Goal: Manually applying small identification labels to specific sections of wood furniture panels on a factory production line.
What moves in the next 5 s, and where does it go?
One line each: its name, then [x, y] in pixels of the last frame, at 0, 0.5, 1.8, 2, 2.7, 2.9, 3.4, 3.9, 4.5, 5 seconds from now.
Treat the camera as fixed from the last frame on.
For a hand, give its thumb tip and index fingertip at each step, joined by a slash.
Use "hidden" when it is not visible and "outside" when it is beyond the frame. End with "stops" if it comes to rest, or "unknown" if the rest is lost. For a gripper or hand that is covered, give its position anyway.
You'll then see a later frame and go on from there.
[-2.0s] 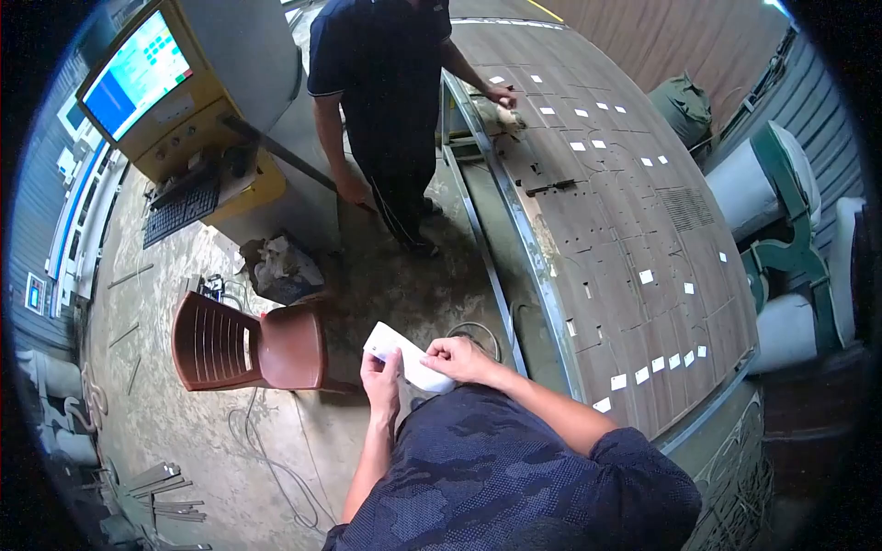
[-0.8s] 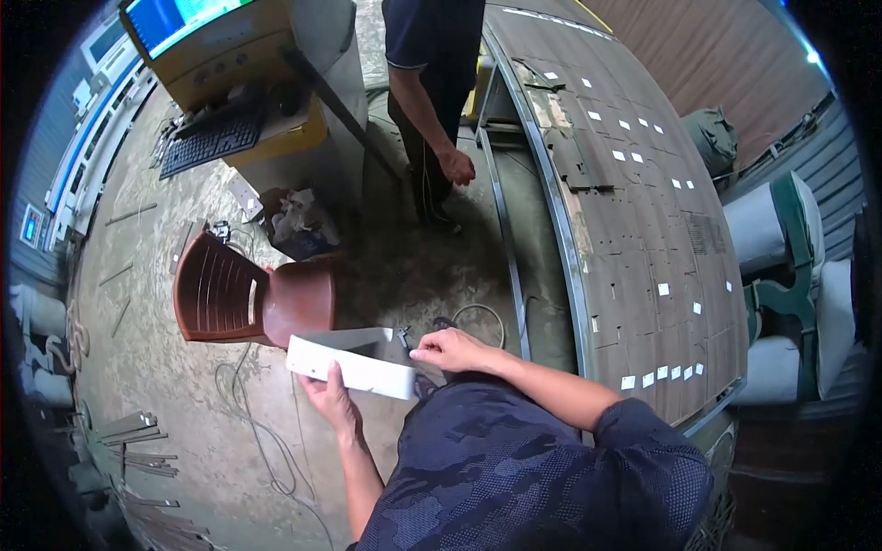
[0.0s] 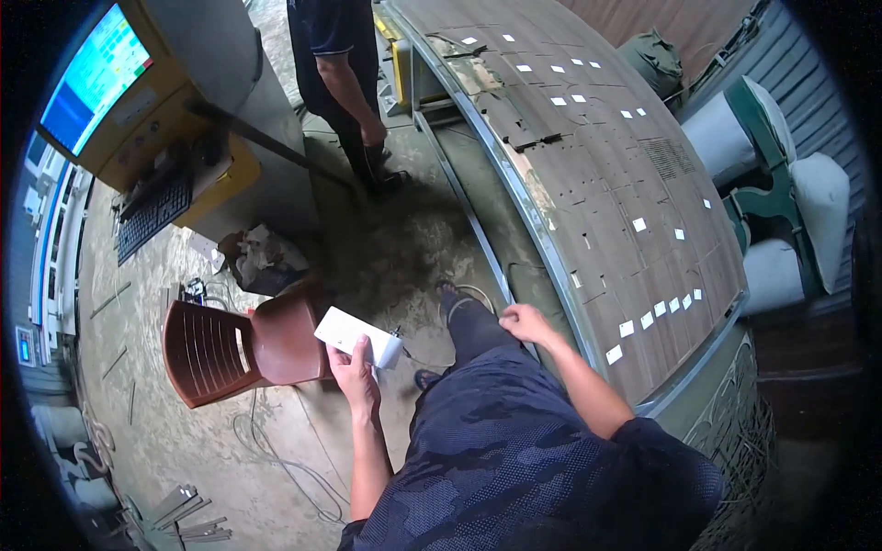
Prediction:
white label strip: [357, 337] [353, 260] [390, 90] [387, 82] [417, 89] [413, 85] [385, 81] [386, 89] [384, 91] [388, 112]
narrow rectangular wood piece: [551, 163] [549, 162] [547, 126] [541, 110] [529, 110] [530, 100] [488, 62] [482, 59] [465, 57] [467, 46]
left hand: [358, 338]/[342, 327] [350, 255]/[333, 255] [390, 87]/[382, 84] [389, 79]/[381, 78] [422, 87]/[409, 88] [417, 84]/[404, 84] [388, 79]/[376, 79] [390, 87]/[376, 88] [388, 89]/[373, 90] [394, 109]/[377, 112]
right hand: [501, 322]/[504, 314] [536, 137]/[550, 132] [543, 137]/[556, 148] [536, 126]/[557, 125] [529, 131]/[548, 124] [526, 118]/[547, 115] [483, 80]/[504, 76] [478, 80]/[497, 75] [461, 80]/[480, 76] [459, 71]/[476, 62]

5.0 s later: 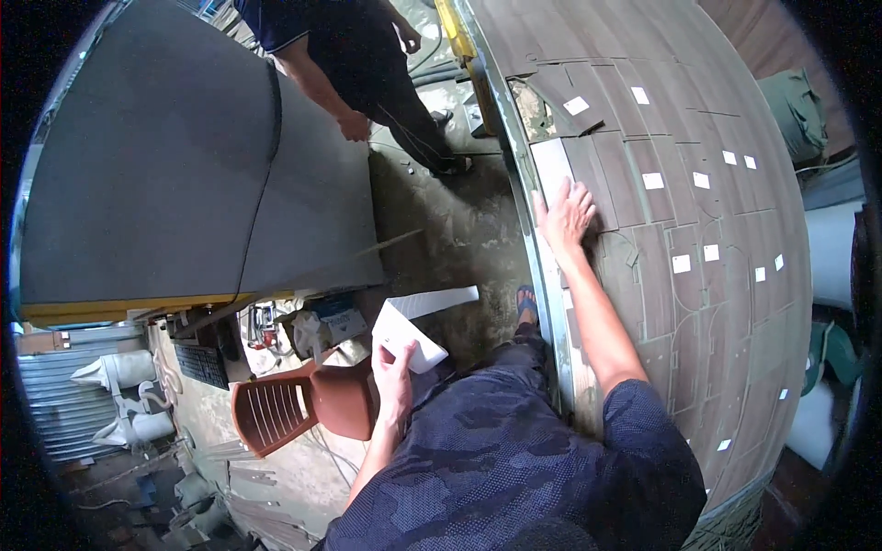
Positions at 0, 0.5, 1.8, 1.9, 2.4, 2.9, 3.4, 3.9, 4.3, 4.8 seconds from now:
white label strip: [407, 337] [355, 369] [310, 414] [310, 416] [308, 423] [308, 420] [312, 416] [299, 417] [302, 422] [308, 413]
black computer mouse: hidden [238, 326] [231, 330] [232, 333] [235, 337] [229, 309] [234, 317] [239, 326] [239, 341] [233, 343]
left hand: [412, 343]/[394, 328] [356, 377]/[347, 354] [312, 419]/[307, 406] [313, 420]/[307, 408] [308, 426]/[303, 411] [309, 419]/[309, 403] [311, 420]/[305, 404] [299, 419]/[295, 406] [301, 425]/[295, 411] [309, 417]/[306, 402]
right hand: [540, 193]/[571, 176] [471, 388]/[473, 378] [226, 345]/[214, 330] [225, 347]/[212, 333] [225, 353]/[215, 337] [220, 355]/[211, 326] [233, 357]/[229, 336] [226, 352]/[219, 332] [233, 369]/[223, 354] [461, 415]/[465, 414]

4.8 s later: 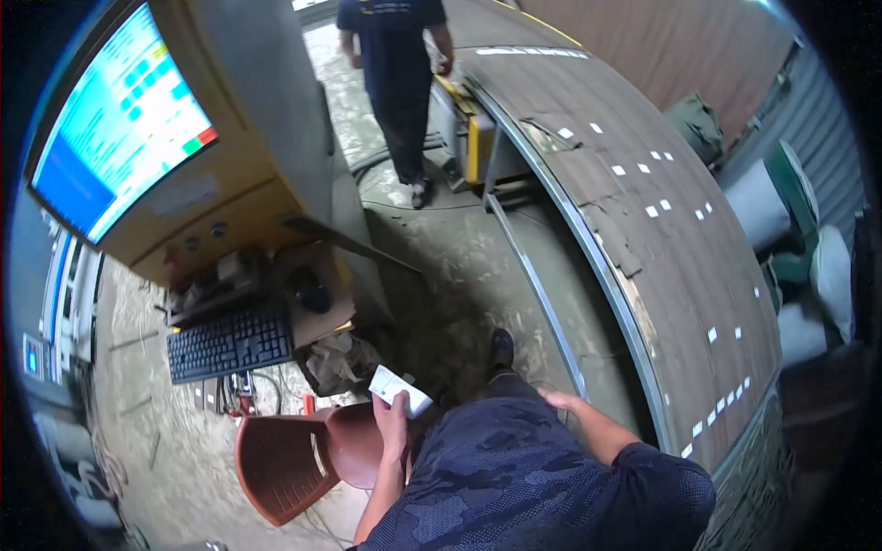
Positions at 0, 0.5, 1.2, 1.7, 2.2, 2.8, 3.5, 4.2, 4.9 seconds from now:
white label strip: [398, 391] [464, 312] [481, 213] [488, 176] [487, 182] [479, 179] [508, 135] [513, 140] [544, 158]
small labeled wood panel: [558, 131] [558, 131] [555, 132] [542, 136] stops
left hand: [404, 393]/[392, 380] [468, 315]/[456, 301] [483, 209]/[466, 210] [493, 174]/[476, 174] [492, 180]/[474, 178] [489, 179]/[466, 177] [515, 135]/[503, 128] [512, 140]/[506, 133] [544, 160]/[542, 152]
right hand: [533, 390]/[529, 397] [555, 324]/[553, 330] [556, 140]/[564, 134] [537, 142]/[550, 140] [533, 141]/[548, 141] [515, 157]/[521, 159] [532, 141]/[527, 129] [539, 165]/[540, 158] [562, 176]/[564, 168]

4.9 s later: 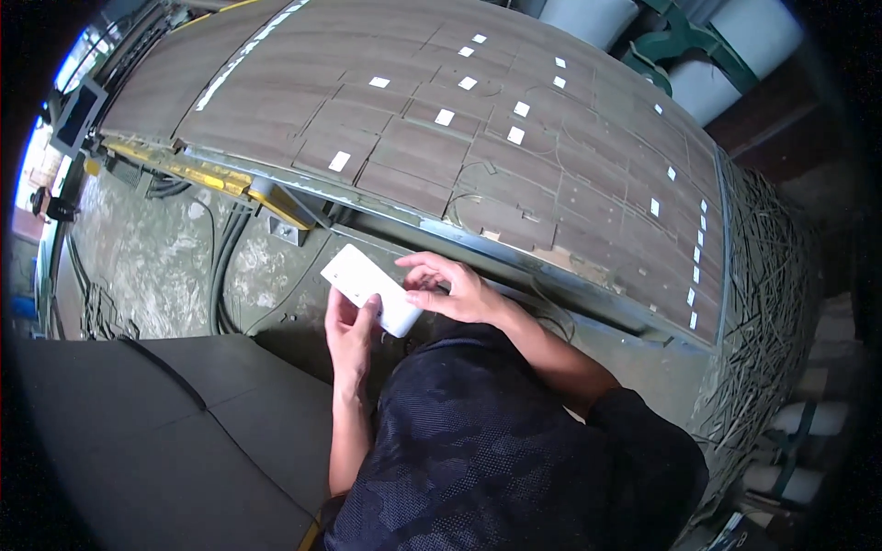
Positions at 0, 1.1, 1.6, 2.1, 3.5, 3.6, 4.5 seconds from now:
white label strip: [371, 288] [532, 262] [575, 241] [580, 246] stops
left hand: [375, 296]/[360, 274] [515, 259]/[519, 256] [560, 238]/[562, 238] [563, 227]/[575, 242] [547, 243]/[556, 248] [550, 241]/[557, 247] [561, 235]/[572, 255]
right hand: [414, 295]/[403, 267] [548, 258]/[534, 236] [588, 233]/[576, 216] [597, 242]/[587, 220] [593, 259]/[587, 237] [595, 258]/[588, 235] [594, 252]/[585, 233]

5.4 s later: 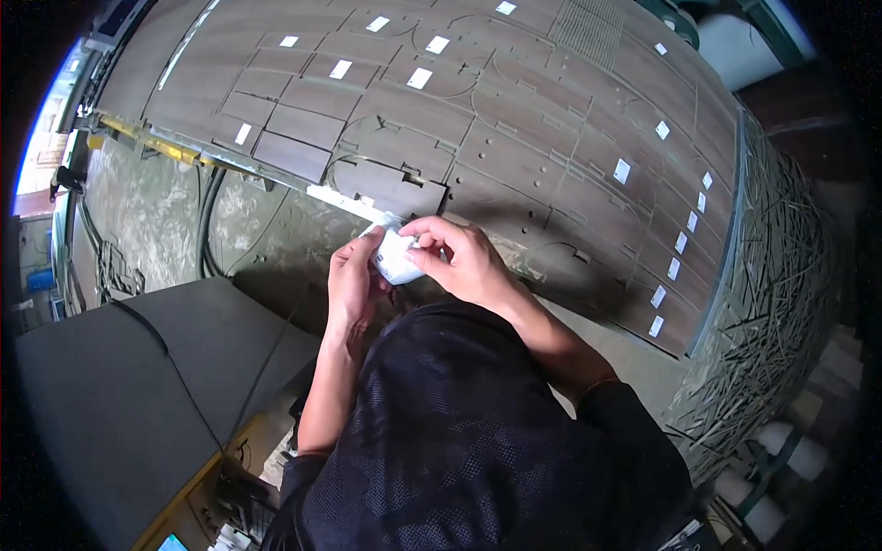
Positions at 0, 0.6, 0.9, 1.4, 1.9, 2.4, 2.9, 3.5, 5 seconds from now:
white label strip: [395, 253] [428, 232] [404, 231] [387, 251] [356, 273] [357, 274] [358, 277] [355, 281] [271, 313]
left hand: [373, 228]/[381, 252] [395, 216]/[412, 238] [376, 221]/[399, 236] [373, 247]/[385, 253] [344, 268]/[354, 278] [346, 266]/[358, 259] [346, 269]/[358, 260] [337, 274]/[342, 262] [266, 319]/[264, 301]
right hand: [414, 253]/[409, 233] [444, 234]/[437, 213] [427, 233]/[417, 212] [399, 231]/[392, 221] [361, 254]/[348, 236] [359, 252]/[347, 239] [362, 255]/[347, 240] [361, 260]/[348, 235] [437, 316]/[436, 306]

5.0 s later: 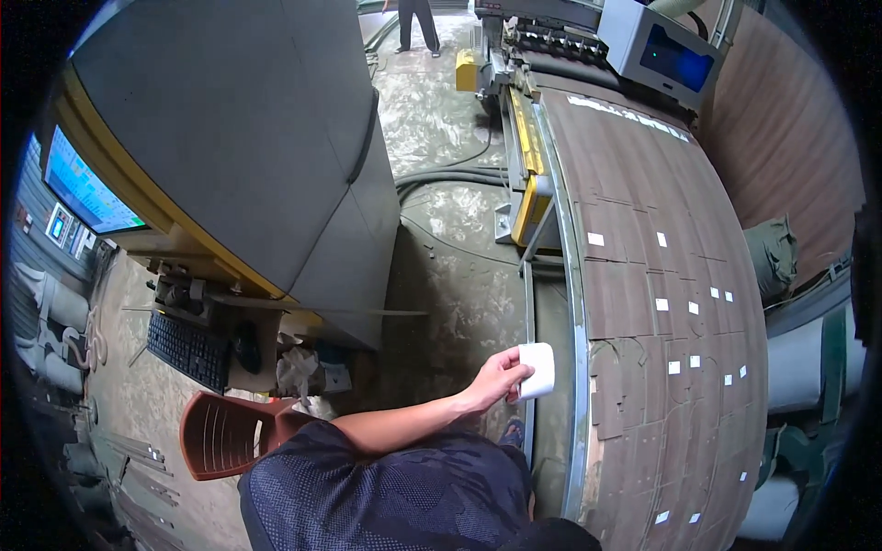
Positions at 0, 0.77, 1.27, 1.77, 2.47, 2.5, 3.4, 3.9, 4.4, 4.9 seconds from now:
white label strip: [536, 371] [518, 362] [533, 370] [543, 391] [613, 437] [615, 442] [611, 464] [608, 461] [617, 471] [632, 476]
left hand: [532, 370]/[540, 358] [511, 362]/[521, 351] [529, 370]/[537, 358] [542, 394]/[543, 376] [607, 449]/[620, 422] [610, 451]/[622, 426] [621, 444]/[610, 458] [614, 441]/[601, 456] [614, 478]/[625, 459] [641, 456]/[638, 460]
right hand: [528, 476]/[524, 468] [563, 474]/[565, 471] [535, 494]/[540, 496] [557, 486]/[537, 488] [625, 457]/[636, 441] [625, 460]/[635, 444] [622, 474]/[630, 462] [611, 476]/[622, 465] [621, 481]/[630, 472] [638, 479]/[644, 468]

